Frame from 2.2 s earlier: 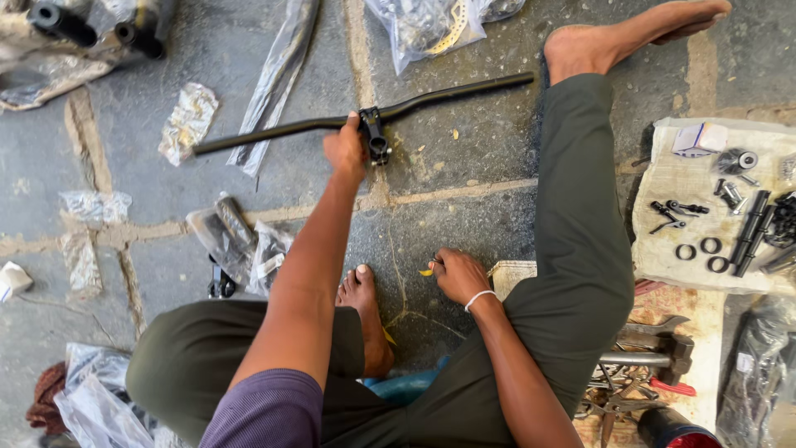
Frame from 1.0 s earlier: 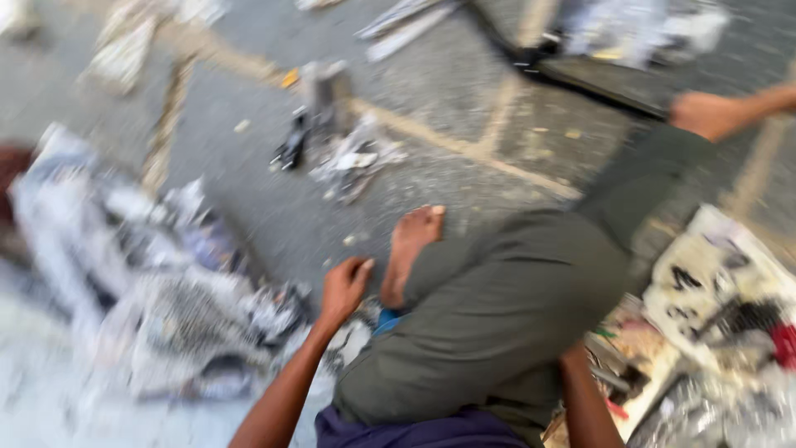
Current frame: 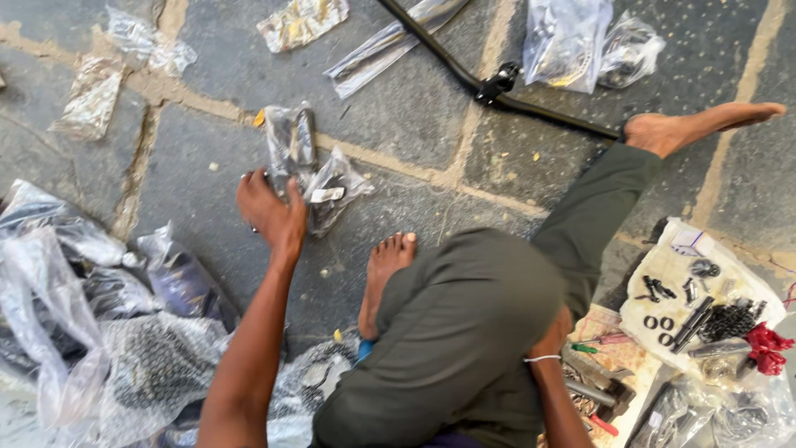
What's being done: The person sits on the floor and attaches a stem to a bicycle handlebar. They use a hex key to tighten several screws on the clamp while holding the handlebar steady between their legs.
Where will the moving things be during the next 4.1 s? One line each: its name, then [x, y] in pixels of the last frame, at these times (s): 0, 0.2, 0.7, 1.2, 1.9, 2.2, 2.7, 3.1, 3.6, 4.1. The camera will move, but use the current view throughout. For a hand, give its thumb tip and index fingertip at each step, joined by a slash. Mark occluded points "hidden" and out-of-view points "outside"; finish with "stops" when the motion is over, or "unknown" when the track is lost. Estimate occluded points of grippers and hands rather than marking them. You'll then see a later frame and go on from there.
black riser handlebar: [404, 37] [404, 37] [445, 17] [360, 0] [602, 142] [604, 173] [465, 161] [448, 154] [457, 119] [576, 235]
black bicycle stem: [252, 214] [265, 201] stops
long clear plastic sleeve: [392, 47] [392, 47] [445, 16] outside [593, 161] [561, 193] [417, 187] [398, 174] [289, 109] [34, 269]
left hand: [296, 181]/[263, 169] [358, 113]/[340, 88] [355, 47]/[353, 38] [268, 155]/[246, 167] [400, 257]/[393, 244] [399, 254]/[381, 241] [175, 159]/[182, 149] [279, 186]/[234, 126] outside [40, 366]/[4, 348]
right hand: [530, 303]/[537, 300] [518, 291]/[526, 295] [520, 279]/[525, 288] [521, 255]/[523, 255] [524, 207]/[506, 198] [546, 220]/[544, 214] [561, 184]/[560, 188] [581, 181]/[574, 185] [586, 185]/[571, 186] [577, 219]/[550, 217]

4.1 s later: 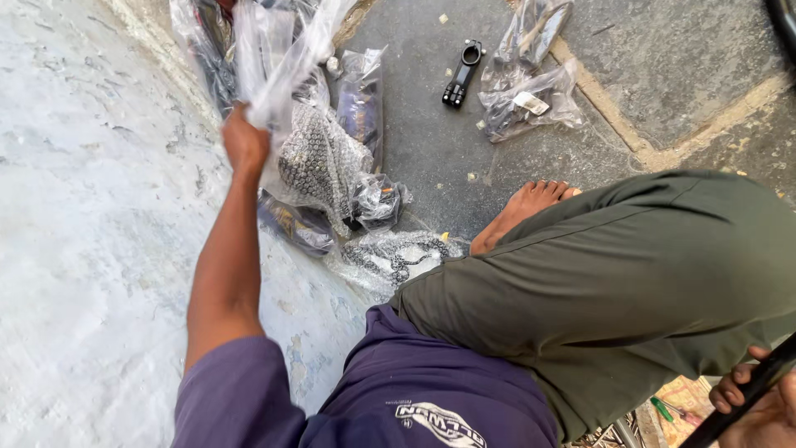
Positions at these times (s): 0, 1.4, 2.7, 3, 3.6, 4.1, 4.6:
black riser handlebar: [752, 392] outside outside [768, 301] [701, 262] [694, 270] outside
black bicycle stem: [463, 73] [463, 73] [484, 110] [501, 129] outside outside outside
long clear plastic sleeve: [296, 65] [308, 231] [279, 212] [279, 212] hidden hidden hidden
left hand: [254, 133]/[245, 105] [366, 298]/[372, 243] [493, 130]/[470, 106] [515, 141]/[509, 126] outside unknown
right hand: [794, 378]/[755, 352] [759, 424]/[734, 406] [709, 421]/[700, 420] [699, 399]/[692, 403] [616, 325]/[632, 319] [628, 332]/[647, 337] unknown

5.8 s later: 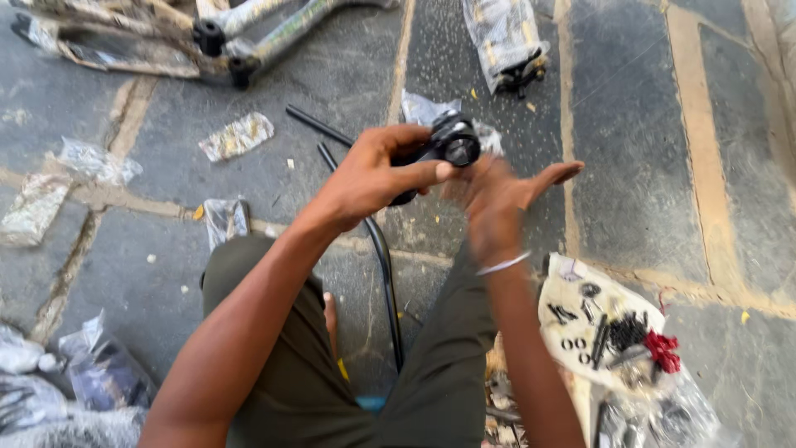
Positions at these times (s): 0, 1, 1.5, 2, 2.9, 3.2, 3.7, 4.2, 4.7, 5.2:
black bicycle stem: [435, 152] [434, 212] [434, 211] [439, 211] [440, 213] [437, 215] [438, 215] [421, 190] [445, 249] [472, 294]
metal hex key: [414, 321] [414, 321] [414, 321] [414, 321] [414, 321] [414, 321] [414, 321] [437, 318] [471, 313] [531, 304]
left hand: [444, 175]/[441, 159] [436, 232]/[440, 192] [430, 232]/[436, 188] [429, 230]/[437, 184] [429, 230]/[440, 185] [425, 232]/[437, 190] [426, 230]/[439, 192] [418, 211]/[420, 174] [443, 265]/[456, 231] [466, 311]/[490, 276]
right hand: [493, 154]/[476, 164] [477, 209]/[477, 212] [482, 199]/[480, 195] [477, 197]/[478, 189] [473, 199]/[477, 200] [474, 208]/[477, 205] [490, 213]/[497, 208] [405, 321]/[408, 308] [448, 306]/[448, 299] [524, 312]/[524, 305]

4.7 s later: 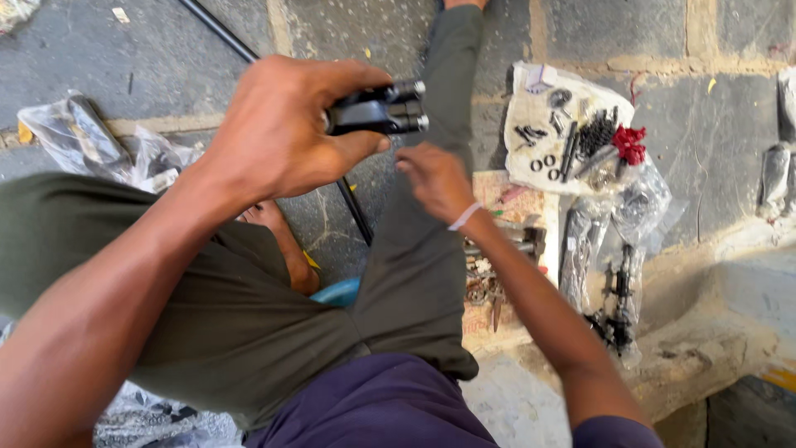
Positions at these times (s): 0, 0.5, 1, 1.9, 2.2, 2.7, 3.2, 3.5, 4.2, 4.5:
black bicycle stem: [373, 112] [427, 174] [430, 187] [433, 207] [433, 201] [433, 199] [427, 196] [430, 202] [430, 183] [423, 155]
metal hex key: [432, 190] [520, 186] [507, 206] [487, 226] [480, 218] [494, 213] [485, 235] [481, 238] [480, 216] [465, 189]
left hand: [375, 140]/[383, 77] [422, 200]/[449, 141] [422, 215]/[448, 158] [409, 226]/[449, 181] [407, 218]/[447, 177] [410, 220]/[446, 174] [408, 214]/[444, 171] [411, 219]/[448, 176] [410, 206]/[440, 158] [385, 170]/[409, 127]
right hand: [403, 167]/[401, 157] [503, 183]/[500, 169] [500, 211]/[499, 190] [505, 223]/[492, 225] [492, 225]/[489, 210] [497, 207]/[510, 209] [494, 240]/[491, 231] [488, 238]/[477, 239] [481, 222]/[485, 207] [467, 176]/[475, 171]

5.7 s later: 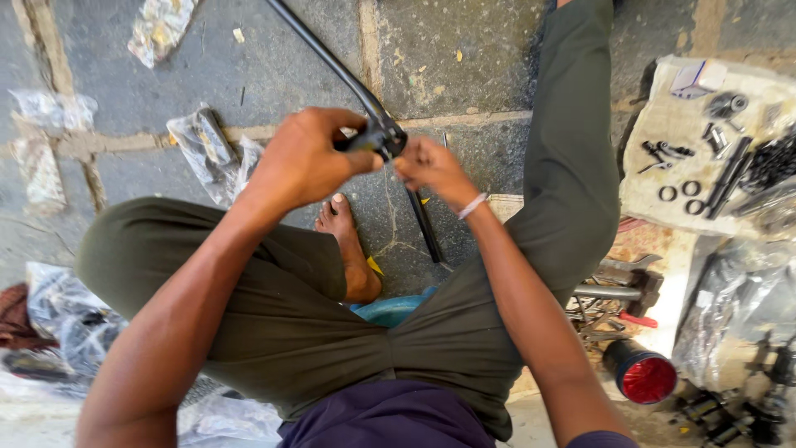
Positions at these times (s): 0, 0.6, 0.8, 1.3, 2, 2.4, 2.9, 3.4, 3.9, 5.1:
black riser handlebar: [373, 109] [390, 98] [410, 106] [408, 170] [417, 313] [531, 204] [676, 181] [657, 108] [608, 146] [430, 257]
black bicycle stem: [373, 141] [198, 6] outside [274, 76] [388, 201] [334, 119] [222, 23] [235, 44] [347, 83] [436, 245]
left hand: [375, 163]/[364, 127] [223, 30]/outside outside [257, 52]/[277, 43] [373, 198]/[419, 150] [354, 124]/[354, 66] [237, 9]/outside [246, 36]/[216, 18] [365, 113]/[274, 28] [422, 194]/[439, 204]
right hand: [392, 175]/[396, 153] [442, 177]/[451, 174] [505, 198]/[505, 207] [479, 258]/[448, 266] [571, 199]/[632, 170] [756, 167]/outside outside outside [777, 292]/outside [577, 302]/[625, 302]

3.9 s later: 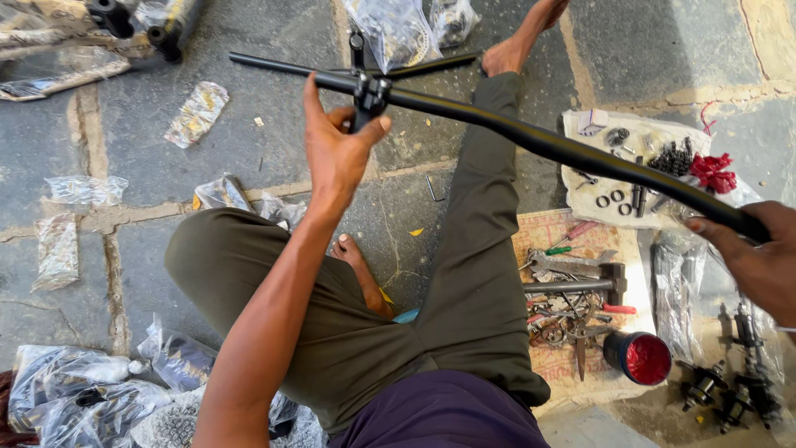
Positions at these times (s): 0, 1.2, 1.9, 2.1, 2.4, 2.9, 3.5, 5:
black riser handlebar: [547, 143] [441, 199] [434, 199] [435, 199] [434, 200] [433, 201] [435, 201] [340, 170]
black bicycle stem: [366, 106] [439, 224] [436, 225] [437, 226] [437, 226] [437, 227] [439, 227] [334, 178]
metal hex key: [434, 190] hidden hidden hidden hidden hidden hidden [381, 178]
left hand: [380, 121]/[315, 77] [424, 181]/[437, 195] [423, 179]/[431, 193] [416, 179]/[429, 195] [408, 177]/[428, 196] [419, 179]/[429, 193] [425, 181]/[431, 195] [374, 145]/[350, 148]
right hand: [696, 228]/[731, 240] [555, 244]/[589, 240] [557, 241]/[584, 236] [557, 242]/[586, 236] [558, 243]/[588, 235] [559, 244]/[589, 236] [557, 245]/[583, 238] [412, 184]/[410, 179]

